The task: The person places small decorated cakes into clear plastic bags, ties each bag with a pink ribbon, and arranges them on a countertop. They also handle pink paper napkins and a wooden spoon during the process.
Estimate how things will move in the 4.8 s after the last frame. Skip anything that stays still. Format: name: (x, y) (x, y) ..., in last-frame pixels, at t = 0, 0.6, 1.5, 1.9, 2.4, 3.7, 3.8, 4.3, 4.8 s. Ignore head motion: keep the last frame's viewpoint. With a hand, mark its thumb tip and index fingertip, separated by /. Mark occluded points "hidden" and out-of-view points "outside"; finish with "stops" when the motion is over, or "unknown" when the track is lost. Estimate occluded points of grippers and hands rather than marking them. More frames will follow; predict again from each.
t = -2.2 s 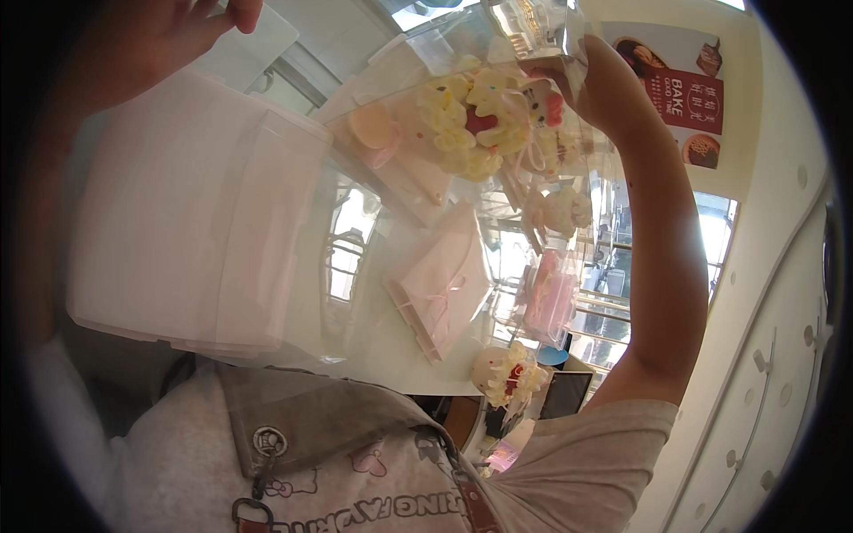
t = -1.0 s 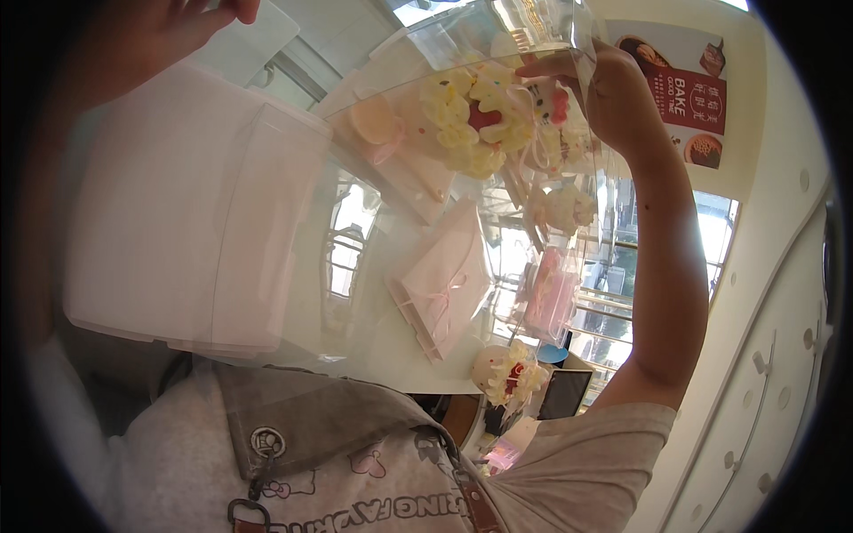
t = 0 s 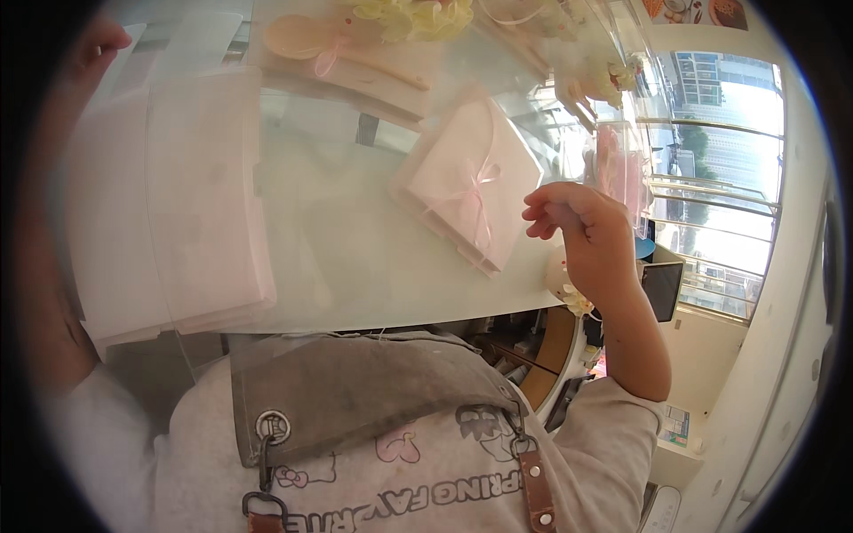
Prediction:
pink ribbon bow: (473, 193) (477, 197) hidden outside outside outside outside outside outside
left hand: (102, 62)/(112, 47) (106, 55)/(109, 53) (101, 74)/(111, 64) (101, 69)/(108, 63) (100, 72)/(111, 62) (106, 75)/(118, 65) (105, 75)/(117, 65) (110, 76)/(122, 63) (111, 82)/(126, 65)
right hand: (556, 210)/(539, 202) (485, 201)/(493, 198) unknown

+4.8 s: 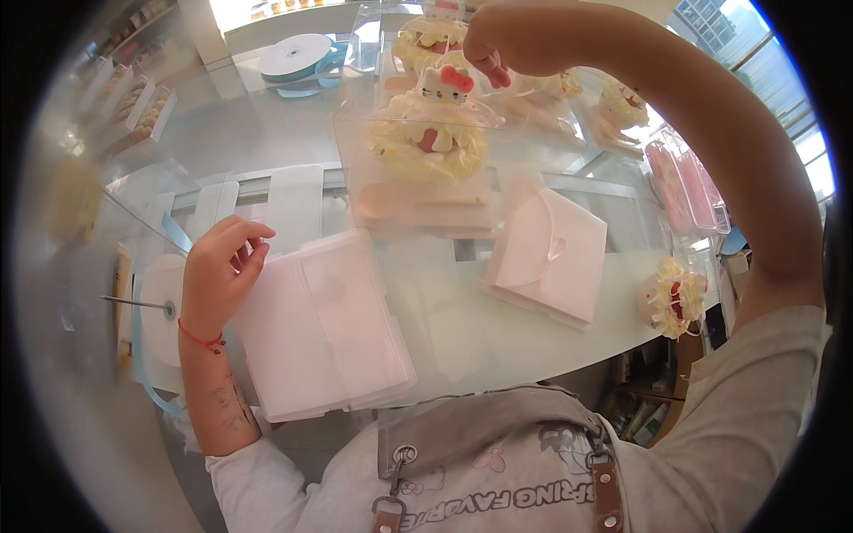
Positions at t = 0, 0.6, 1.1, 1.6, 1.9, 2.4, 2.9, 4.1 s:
pink ribbon bow: (460, 77) (458, 81) (455, 77) (449, 72) (437, 73) (429, 83) (439, 111) (439, 111)
left hand: (256, 249)/(265, 238) (257, 249)/(265, 237) (263, 253)/(268, 237) (262, 255)/(267, 237) (262, 255)/(268, 237) (262, 259)/(269, 236) (266, 253)/(272, 231) (555, 287)/(551, 266)
right hand: (510, 57)/(510, 70) (499, 74)/(491, 101) (503, 74)/(484, 98) (486, 56)/(474, 60) (476, 64)/(461, 73) (414, 61)/(420, 80) (431, 53)/(453, 42) (724, 449)/(715, 463)

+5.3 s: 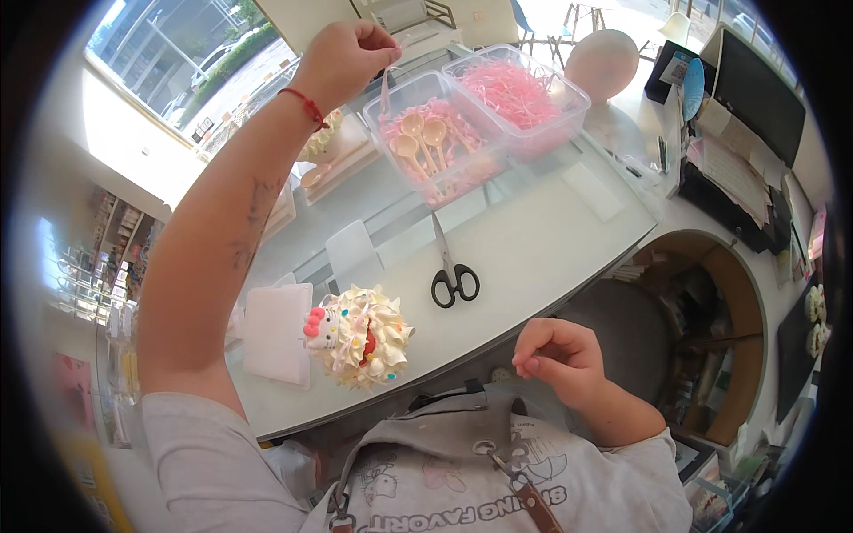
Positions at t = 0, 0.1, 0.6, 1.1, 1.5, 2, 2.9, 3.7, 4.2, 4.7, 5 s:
pink ribbon bow: (386, 83) (437, 59) hidden hidden hidden hidden hidden hidden hidden hidden hidden
clear plastic cake box sleeve: hidden hidden hidden hidden (236, 431) (136, 345) (199, 278) (205, 269) (209, 271) (198, 291) (191, 298)
left hand: (389, 51)/(384, 52) (438, 30)/(431, 28) (255, 247)/(262, 223) (250, 449)/(227, 432) (203, 458)/(193, 455) (94, 342)/(98, 331) (152, 258)/(155, 257) (166, 256)/(169, 256) (162, 252)/(171, 257) (155, 282)/(157, 268) (151, 282)/(157, 268)
right hand: (527, 363)/(521, 364) (553, 363)/(549, 361) (586, 382)/(589, 384) (393, 496)/(409, 479) (263, 465)/(234, 446) (151, 348)/(142, 300) (173, 249)/(190, 237) (172, 239)/(187, 236) (184, 242)/(206, 237) (168, 280)/(177, 255) (167, 317)/(171, 289)

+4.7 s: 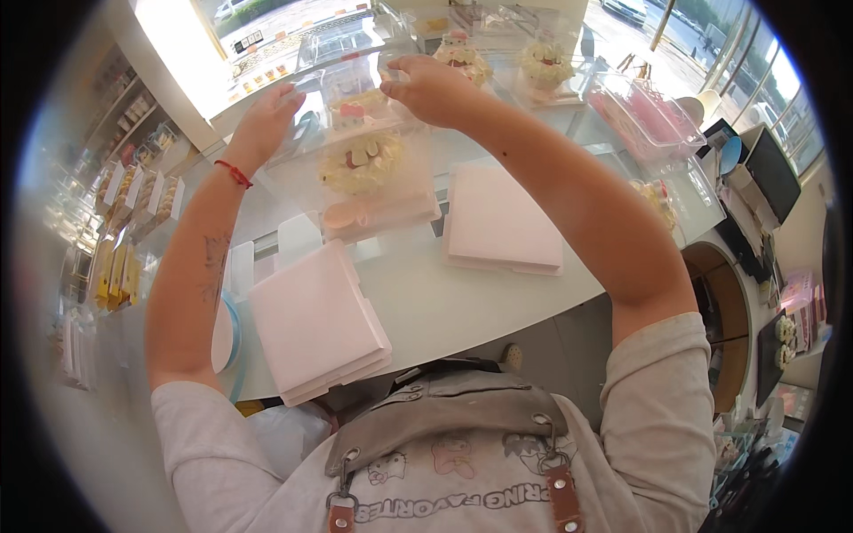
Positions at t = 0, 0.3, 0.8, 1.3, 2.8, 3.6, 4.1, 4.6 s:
Hello Kitty cream cake in pink bowl: (656, 203) (656, 203) (656, 203) (656, 203) (648, 233) (648, 249) (605, 239) (673, 205)
clear plastic cake box sleeve: (357, 137) (359, 137) (359, 154) (359, 154) (359, 154) (359, 154) (359, 154) hidden
left hand: (295, 95)/(284, 88) (282, 95)/(282, 90) (423, 272)/(425, 247) (548, 281)/(539, 251) (607, 283)/(583, 250) (610, 291)/(593, 266) (578, 297)/(557, 262) (655, 262)/(610, 222)
right hand: (378, 85)/(391, 71) (407, 115)/(417, 90) (691, 293)/(695, 284) (653, 258)/(643, 217) (669, 260)/(636, 215) (674, 289)/(636, 229) (683, 289)/(663, 230) (681, 247)/(682, 223)

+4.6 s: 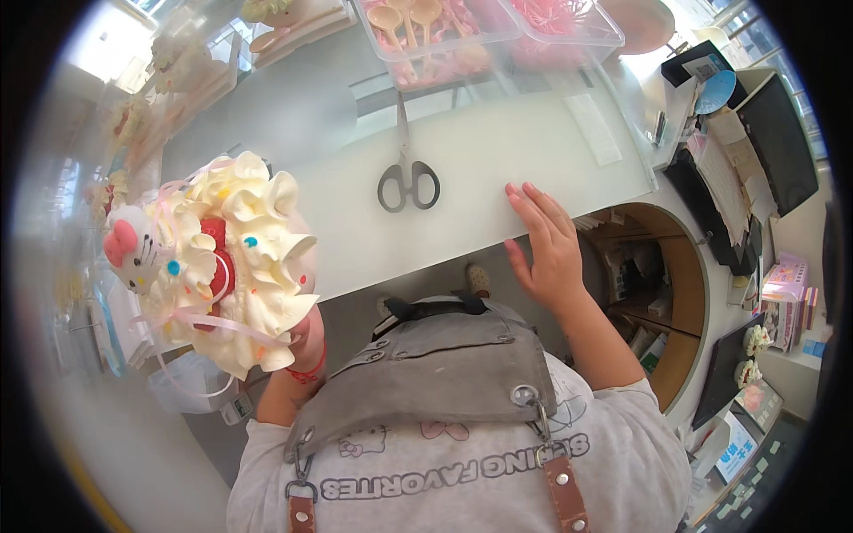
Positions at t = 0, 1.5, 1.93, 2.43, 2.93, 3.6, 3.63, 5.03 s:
Hello Kitty cream cake in pink bowl: (220, 264) hidden hidden (325, 469) (370, 471) (459, 428) (463, 434) (530, 462)
piece of clear tape: hidden (543, 226) (534, 235) (513, 354) (541, 363) (582, 350) (580, 352) (556, 336)
right hand: (519, 238)/(517, 197) (539, 225)/(552, 177) (539, 229)/(559, 187) (564, 342)/(615, 343) (552, 354)/(602, 345) (558, 331)/(662, 323) (559, 331)/(657, 319) (527, 342)/(482, 256)

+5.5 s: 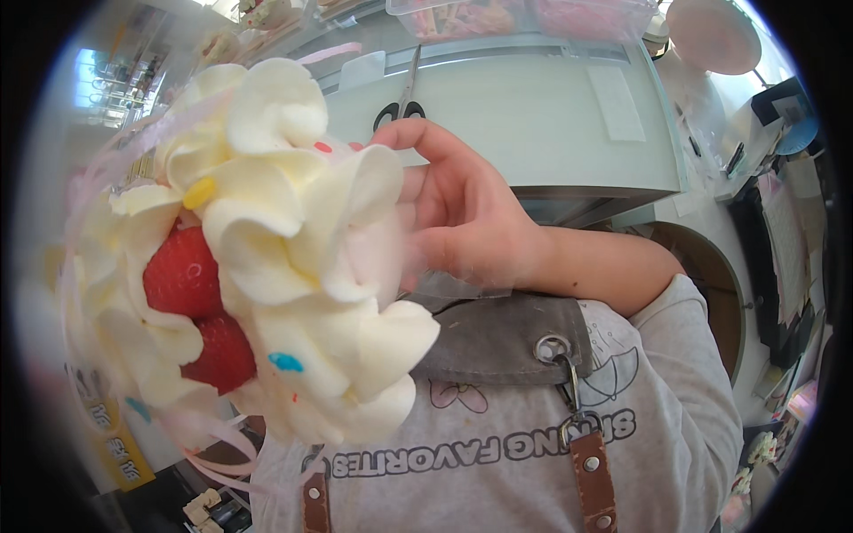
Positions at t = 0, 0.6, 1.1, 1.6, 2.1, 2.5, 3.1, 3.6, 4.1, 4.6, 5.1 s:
Hello Kitty cream cake in pink bowl: (247, 260) (232, 238) hidden hidden hidden (235, 217) (184, 219) (196, 242) (183, 270) (210, 222) (229, 163)
piece of clear tape: (446, 270) (423, 249) (414, 220) (419, 218) (406, 239) (405, 229) hidden hidden hidden hidden hidden
left hand: (284, 398)/(246, 170) (284, 376)/(238, 170) unknown
right hand: (391, 253)/(363, 152) (372, 229)/(358, 146) (381, 280)/(369, 227) (380, 265)/(372, 227) (387, 228)/(385, 215) (402, 211)/(400, 208) (490, 126)/(485, 133) (525, 133)/(531, 139) (523, 141)/(540, 132) (264, 229)/(240, 162) (257, 187)/(267, 148)

